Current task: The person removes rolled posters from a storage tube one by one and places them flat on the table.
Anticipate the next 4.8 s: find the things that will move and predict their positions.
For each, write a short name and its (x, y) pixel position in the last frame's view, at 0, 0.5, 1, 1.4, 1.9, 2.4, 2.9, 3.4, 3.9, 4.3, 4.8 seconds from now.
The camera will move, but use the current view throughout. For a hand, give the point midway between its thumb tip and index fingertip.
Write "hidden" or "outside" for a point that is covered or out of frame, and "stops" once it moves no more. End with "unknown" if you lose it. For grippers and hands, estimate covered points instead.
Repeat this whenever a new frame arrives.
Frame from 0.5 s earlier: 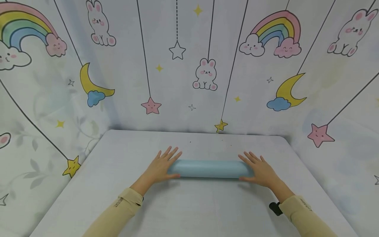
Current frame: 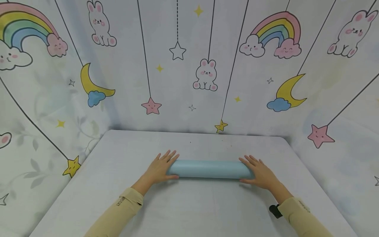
light blue storage tube: (209, 169) (210, 170) (210, 170) (210, 171) (213, 174) (214, 175) (216, 174) (218, 174) (223, 175) (226, 175) (226, 175)
left hand: (179, 167) (179, 169) (179, 169) (179, 170) (181, 172) (183, 173) (184, 173) (187, 173) (192, 173) stops
right hand: (242, 171) (242, 172) (243, 173) (244, 174) (247, 177) (247, 177) (236, 176) (224, 176) (214, 175) (209, 175) (209, 175)

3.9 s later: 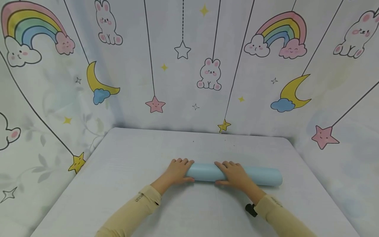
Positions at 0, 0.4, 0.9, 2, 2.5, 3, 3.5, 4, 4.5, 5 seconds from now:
light blue storage tube: (226, 174) (229, 174) (229, 174) (229, 175) (229, 174) (230, 174) (229, 174) (229, 174) (229, 175) (234, 175)
left hand: (195, 171) (197, 172) (197, 172) (176, 156) (170, 164) (175, 169) (176, 169) (176, 169) (175, 169) (171, 170)

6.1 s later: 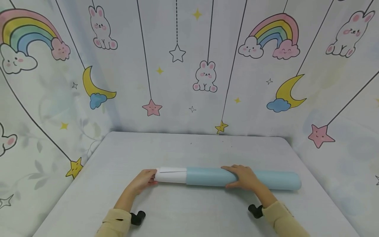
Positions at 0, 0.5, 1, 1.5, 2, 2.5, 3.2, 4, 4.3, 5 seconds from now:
light blue storage tube: (243, 178) (247, 178) (247, 178) (247, 178) (248, 178) (248, 178) (256, 179) (264, 177) (266, 170) (270, 162)
white-backed printed poster: (172, 175) (172, 175) (172, 175) (174, 175) (175, 175) (175, 175) (173, 176) (170, 178) (171, 179) (175, 184)
left hand: (158, 173) (152, 173) (151, 173) (165, 165) (185, 176) (183, 175) (179, 177) (174, 179) (175, 181) (179, 187)
right hand: (225, 178) (229, 177) (230, 178) (230, 178) (229, 178) (229, 178) (239, 178) (248, 175) (250, 167) (255, 156)

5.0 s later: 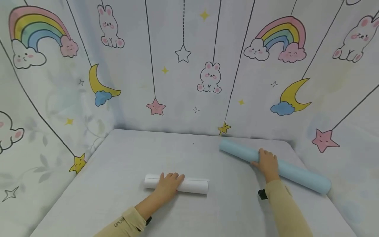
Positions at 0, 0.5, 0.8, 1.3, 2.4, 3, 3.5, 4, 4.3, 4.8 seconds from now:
white-backed printed poster: (176, 184) (178, 186) (178, 186) (179, 185) (181, 185) (186, 185) (189, 185) (190, 185) (192, 185) (193, 186)
left hand: (181, 186) (182, 187) (182, 187) (183, 187) (186, 186) (191, 187) (194, 188) (195, 187) (192, 186) (190, 189)
right hand: (258, 159) (261, 154) (261, 154) (260, 153) (231, 158) (211, 173) (203, 186) (206, 188) (207, 186) (212, 176)

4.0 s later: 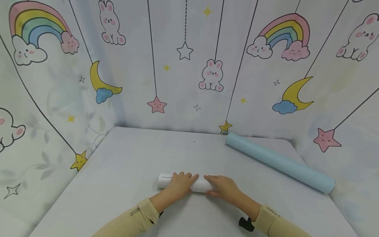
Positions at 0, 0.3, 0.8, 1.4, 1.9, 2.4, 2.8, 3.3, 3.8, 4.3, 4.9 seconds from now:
white-backed printed poster: (191, 183) (193, 183) (195, 184) (203, 183) (203, 182) (202, 183) (201, 187) (195, 186) stops
left hand: (196, 185) (193, 184) (191, 187) (203, 190) (205, 190) (208, 188) (203, 181) (189, 187) (189, 186) (187, 186) (182, 185)
right hand: (207, 186) (209, 184) (213, 175) (209, 163) (204, 161) (202, 162) (200, 161) (193, 174) (193, 180) (197, 179) (202, 181)

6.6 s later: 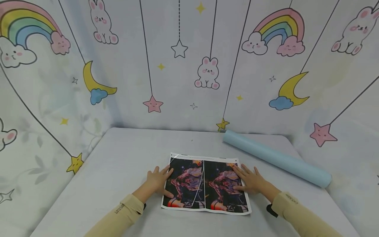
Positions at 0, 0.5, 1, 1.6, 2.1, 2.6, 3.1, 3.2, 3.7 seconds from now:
white-backed printed poster: (205, 185) (205, 184) (205, 184) (205, 185) (203, 177) (201, 170) (200, 175) (200, 177) (201, 181)
left hand: (173, 184) (174, 184) (174, 184) (174, 184) (178, 177) (193, 178) (185, 191) (183, 192) (181, 193)
right hand: (235, 179) (235, 180) (235, 180) (234, 180) (232, 181) (225, 187) (213, 199) (213, 200) (220, 174)

